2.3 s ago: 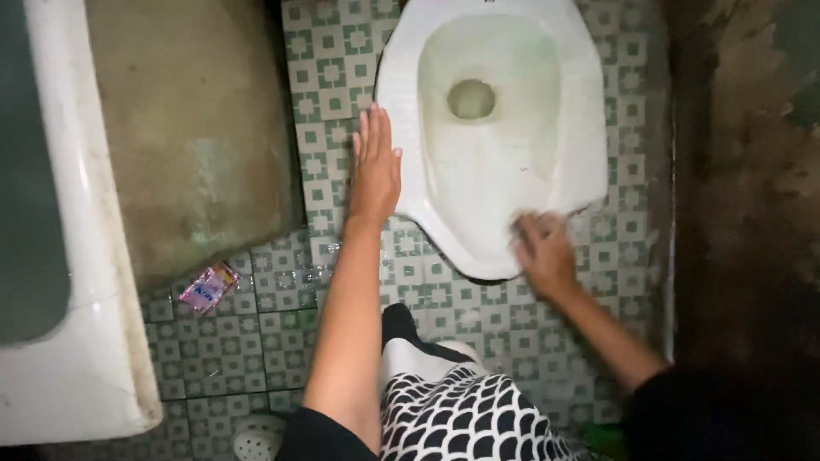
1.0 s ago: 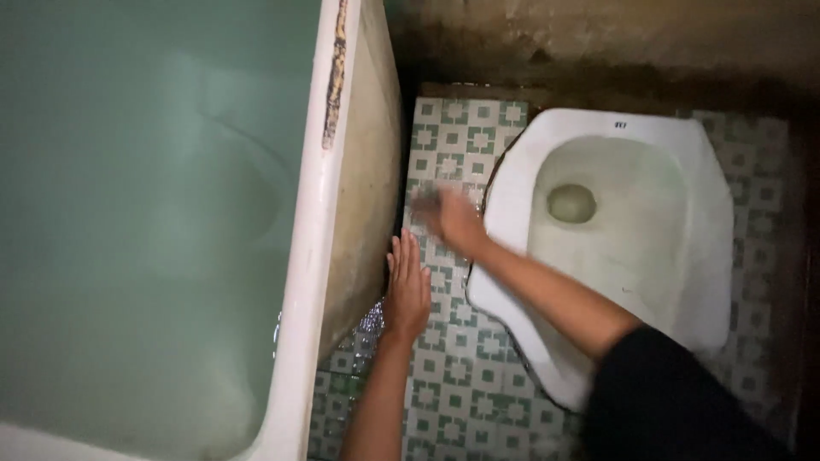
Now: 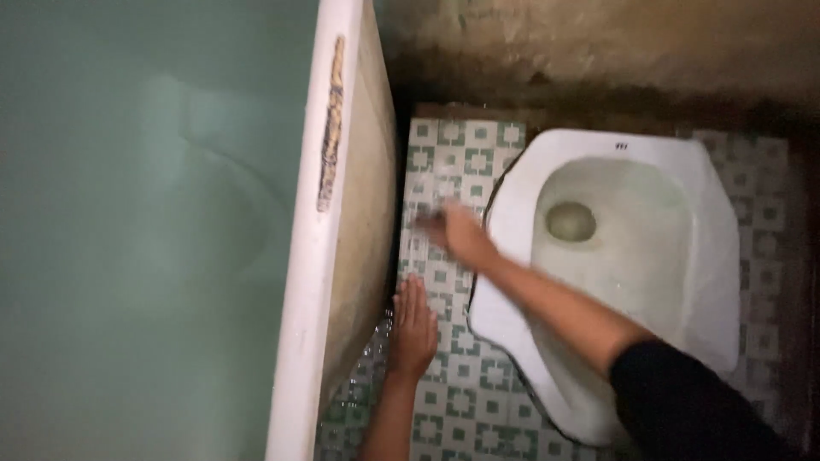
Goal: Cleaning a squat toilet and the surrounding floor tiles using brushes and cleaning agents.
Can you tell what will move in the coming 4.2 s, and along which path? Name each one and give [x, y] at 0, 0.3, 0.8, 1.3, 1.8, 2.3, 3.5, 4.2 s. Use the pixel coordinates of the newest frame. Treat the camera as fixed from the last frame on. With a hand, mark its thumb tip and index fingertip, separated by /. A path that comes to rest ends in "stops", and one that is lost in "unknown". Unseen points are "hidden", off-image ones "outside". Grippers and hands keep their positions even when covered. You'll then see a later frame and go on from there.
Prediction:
small hand scrub brush with dark grip and white bristles: [432, 224] [427, 166] [422, 123] [486, 127] [499, 142] [499, 147] [526, 258] [522, 265]
left hand: [431, 313]/[420, 282] [440, 303]/[427, 270] [454, 284]/[440, 253] [479, 285]/[464, 253] [477, 284]/[462, 252] [445, 292]/[430, 259] [468, 312]/[452, 276] [490, 311]/[473, 276]
right hand: [425, 219]/[426, 223] [411, 160]/[421, 178] [410, 151]/[393, 125] [467, 136]/[463, 120] [484, 154]/[478, 152] [510, 173]/[491, 161] [498, 267]/[520, 243] [509, 266]/[518, 256]

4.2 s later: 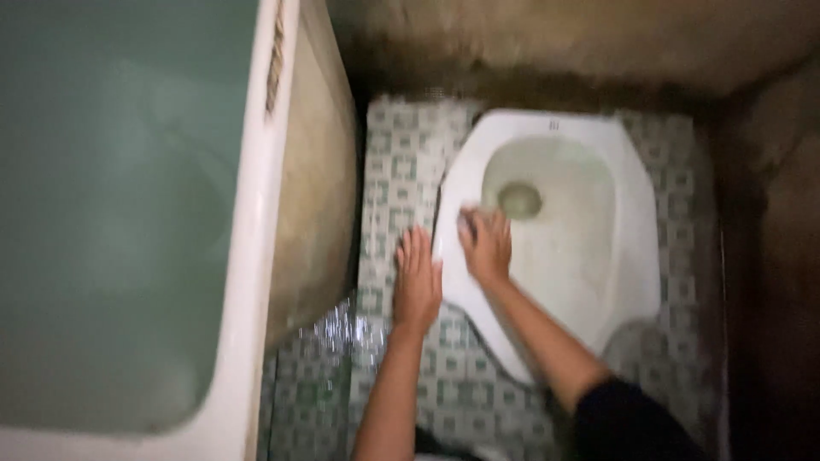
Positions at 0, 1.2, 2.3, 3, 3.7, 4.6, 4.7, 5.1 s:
small hand scrub brush with dark grip and white bristles: [470, 225] [528, 353] [622, 279] [669, 246] [620, 343] [565, 416] [541, 422] [521, 420]
left hand: [441, 261]/[425, 232] [500, 282]/[493, 250] [544, 268]/[545, 234] [541, 229]/[545, 198] [479, 337]/[482, 300] [430, 397]/[430, 356] [433, 389]/[435, 351] [446, 346]/[460, 319]
right hand: [459, 226]/[467, 218] [514, 363]/[513, 340] [605, 283]/[615, 265] [658, 234]/[669, 233] [620, 334]/[626, 326] [562, 437]/[568, 409] [539, 437]/[535, 416] [513, 434]/[514, 411]

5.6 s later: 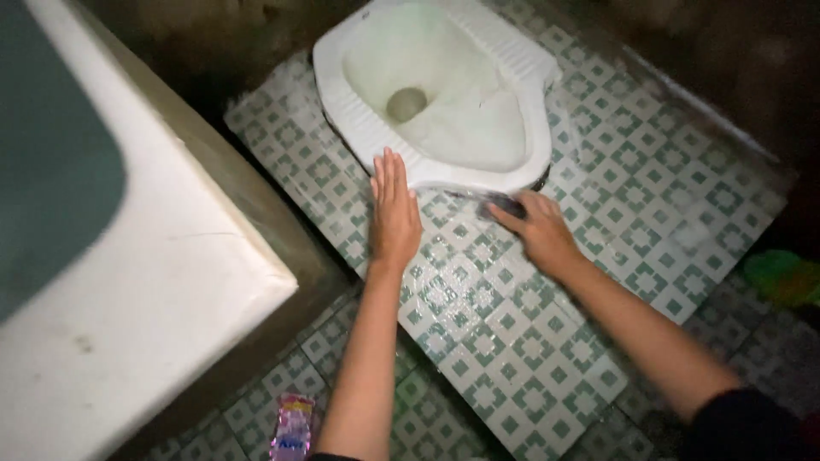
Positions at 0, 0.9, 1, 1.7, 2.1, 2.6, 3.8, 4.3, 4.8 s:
small hand scrub brush with dark grip and white bristles: [505, 205] [447, 232] [441, 278] [784, 217] [744, 247] [695, 289] [761, 239] [775, 218] [751, 252]
left hand: [409, 191]/[398, 154] [446, 178]/[431, 143] [452, 173]/[437, 139] [595, 236]/[598, 200] [659, 273]/[668, 239] [750, 290]/[752, 258] [752, 278]/[756, 252] [744, 268]/[749, 241] [746, 268]/[753, 238]
right hand: [516, 227]/[487, 207] [426, 239]/[440, 233] [436, 295]/[423, 274] [738, 224]/[753, 204] [731, 250]/[738, 235] [718, 289]/[713, 278] [768, 240]/[778, 227] [783, 218]/[796, 206] [757, 253]/[761, 242]

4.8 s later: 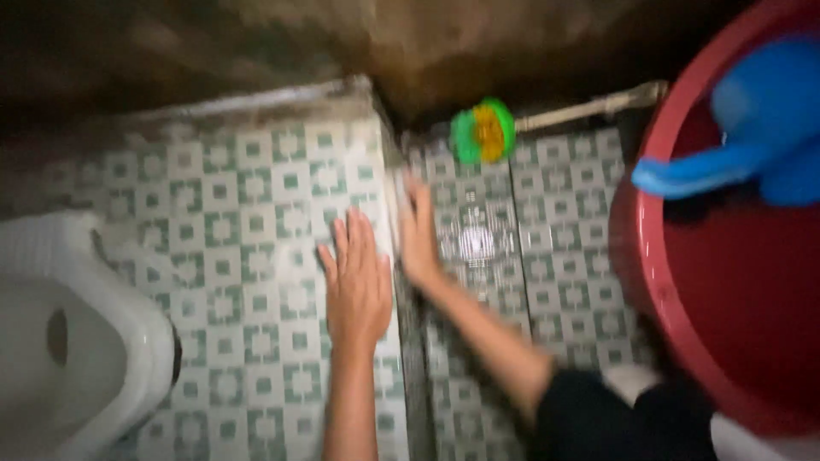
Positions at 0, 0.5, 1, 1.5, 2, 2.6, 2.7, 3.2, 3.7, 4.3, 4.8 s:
small hand scrub brush with dark grip and white bristles: [402, 200] [415, 176] [408, 177] [412, 296] [416, 387] [408, 353] [417, 427] outside [414, 366] [422, 454] [417, 385]
left hand: [386, 254]/[366, 218] [386, 254]/[366, 217] [382, 249]/[360, 217] [380, 264]/[363, 228] [372, 311]/[356, 273] [387, 387]/[375, 344] [384, 390]/[372, 344] [388, 394]/[372, 353] [393, 396]/[375, 358] [387, 399]/[368, 360] [385, 403]/[369, 368]
right hand: [403, 201]/[403, 179] [410, 192]/[418, 171] [407, 177]/[415, 157] [411, 296]/[414, 276] [421, 384]/[422, 366] [415, 345]/[421, 321] [418, 426]/[424, 396] outside/[426, 431] [422, 364]/[424, 343] [427, 455]/[429, 429] [426, 384]/[427, 364]

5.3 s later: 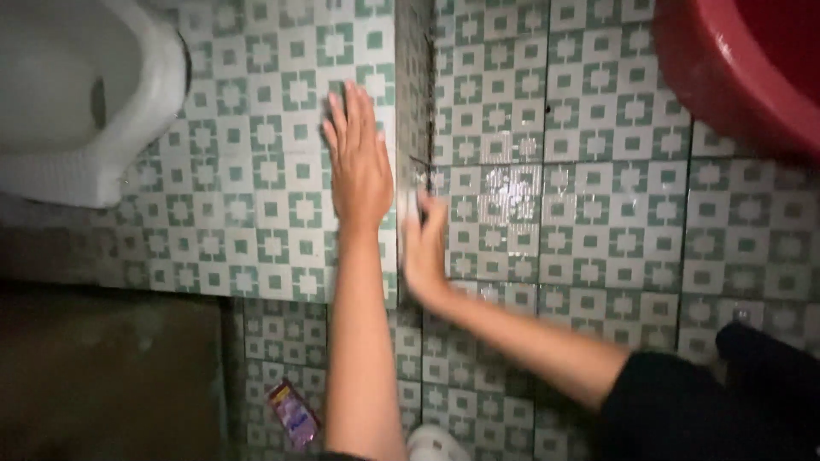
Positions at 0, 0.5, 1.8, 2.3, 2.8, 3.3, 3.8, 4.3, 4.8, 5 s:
small hand scrub brush with dark grip and white bristles: [414, 215] [413, 232] [414, 265] [431, 208] [433, 208] [434, 174] [432, 193] [419, 268] [411, 246] [351, 230]
left hand: [380, 133]/[367, 89] [376, 168]/[359, 129] [378, 163]/[362, 123] [379, 161]/[364, 123] [382, 159]/[366, 121] [381, 161]/[365, 122] [383, 159]/[367, 121] [380, 177]/[362, 140] [297, 228]/[266, 198] [279, 249]/[246, 223]
right hand: [413, 215]/[418, 197] [418, 226]/[420, 216] [422, 260]/[422, 246] [432, 200]/[444, 192] [430, 205]/[438, 196] [437, 161]/[442, 153] [436, 184]/[441, 177] [423, 261]/[432, 244] [399, 261]/[399, 241] [346, 253]/[337, 231]

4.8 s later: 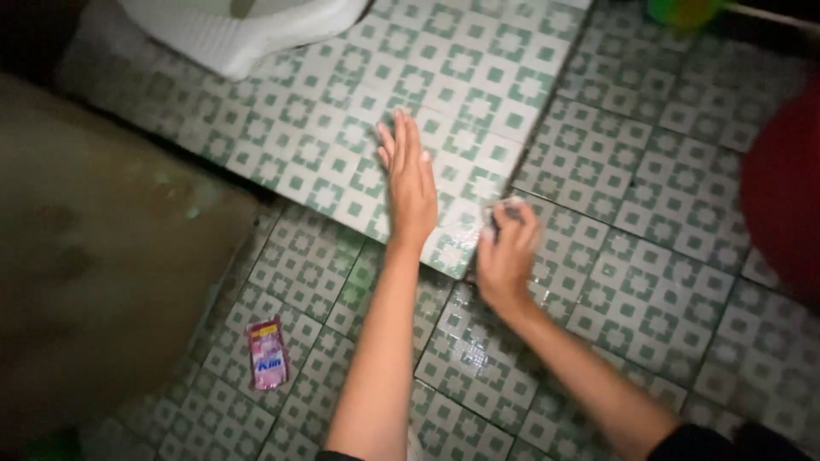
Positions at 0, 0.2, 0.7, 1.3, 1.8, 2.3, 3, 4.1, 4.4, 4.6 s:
small hand scrub brush with dark grip and white bristles: [502, 218] [459, 180] [408, 151] [310, 231] [262, 200] [245, 189] [259, 190] [350, 231] [297, 215] [401, 258]
left hand: [424, 153]/[412, 116] [401, 163]/[384, 129] [397, 176]/[342, 158] [329, 234]/[289, 231] [279, 203]/[250, 203] [256, 186]/[231, 187] [264, 194]/[263, 196] [362, 239]/[347, 232] [314, 217]/[295, 214] [420, 266]/[394, 261]
right hand: [484, 227]/[493, 209] [443, 199]/[445, 176] [409, 151]/[389, 138] [399, 186]/[392, 155] [390, 184]/[387, 154] [392, 181]/[388, 150] [392, 177]/[387, 149] [392, 185]/[389, 156] [390, 186]/[387, 159] [390, 186]/[381, 163]

